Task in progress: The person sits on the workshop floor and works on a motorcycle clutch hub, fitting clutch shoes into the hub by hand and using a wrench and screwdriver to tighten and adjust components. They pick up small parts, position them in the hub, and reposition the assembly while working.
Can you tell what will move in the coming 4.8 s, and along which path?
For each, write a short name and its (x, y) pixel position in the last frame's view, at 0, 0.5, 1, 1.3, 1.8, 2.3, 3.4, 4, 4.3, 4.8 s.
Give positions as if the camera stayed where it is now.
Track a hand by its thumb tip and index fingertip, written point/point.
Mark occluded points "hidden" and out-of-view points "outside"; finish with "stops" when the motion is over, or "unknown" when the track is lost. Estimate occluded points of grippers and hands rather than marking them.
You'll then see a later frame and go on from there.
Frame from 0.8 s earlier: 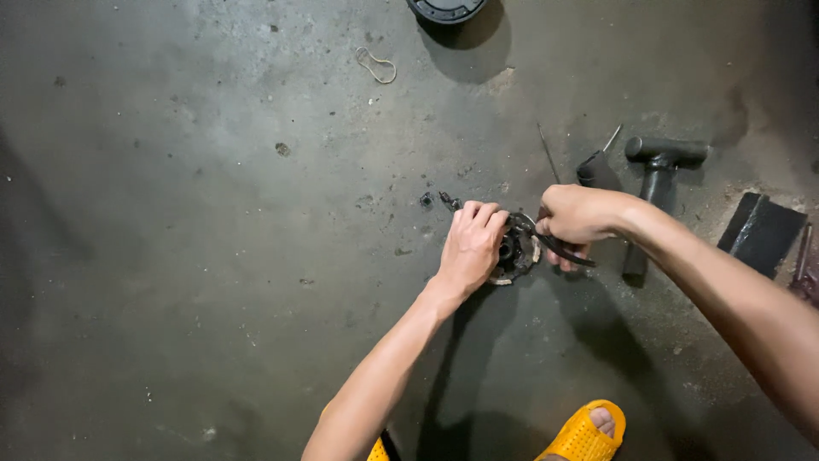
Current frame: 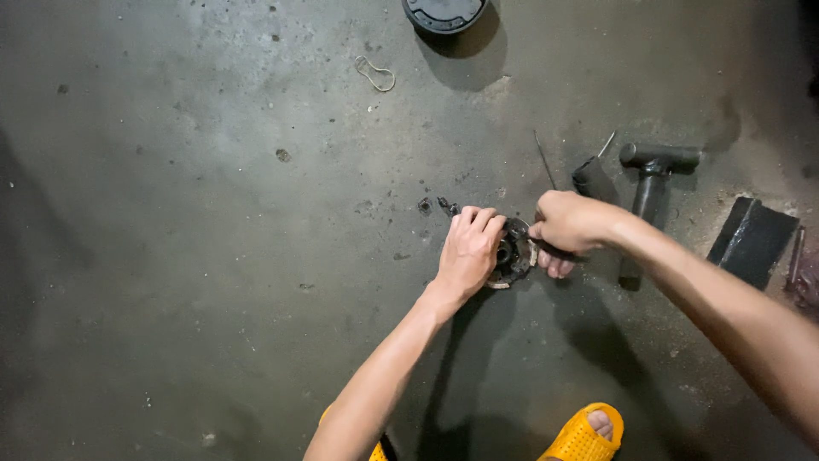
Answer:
clutch hub with pale-lined shoes: (502, 254) (499, 252) (497, 252) (497, 252) (502, 242) (502, 236) (504, 206) stops
black-handled pliers: (548, 246) (543, 239) (536, 236) (534, 231) (550, 195) (507, 204) (535, 231) (493, 268) (494, 272) (491, 265)
small dark metal clip: (424, 205) (424, 205) (424, 205) (424, 205) (424, 205) (424, 205) (427, 192) (492, 261) stops
left hand: (504, 230)/(503, 224) (503, 226)/(502, 219) (498, 227)/(498, 221) (498, 225)/(496, 223) (493, 270)/(478, 206) (492, 263)/(476, 201) (416, 189)/(416, 177) (476, 251)/(476, 233) (476, 262)/(478, 246) (478, 262)/(481, 245)
right hand: (534, 236)/(546, 258) (528, 225)/(538, 249) (526, 226)/(537, 247) (528, 216)/(544, 242) (547, 182)/(545, 196) (504, 198)/(511, 206) (543, 216)/(520, 219) (489, 278)/(493, 294) (490, 280)/(496, 295) (482, 274)/(499, 291)

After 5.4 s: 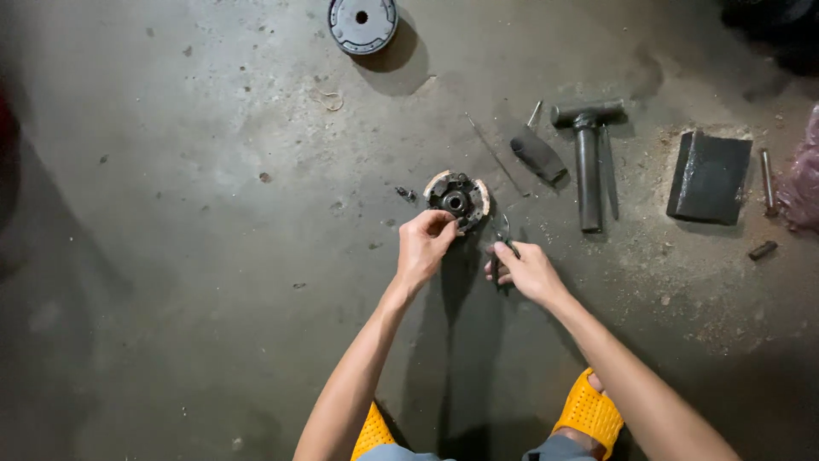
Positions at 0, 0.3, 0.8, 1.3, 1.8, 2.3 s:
black-handled pliers: (503, 248) (493, 248) (492, 248) (486, 248) (487, 237) (503, 201)
right hand: (498, 246)/(492, 258) (488, 243)/(478, 252) (488, 242)/(480, 252) (486, 245)/(477, 255) (489, 241)/(481, 250) (500, 211)/(494, 232)

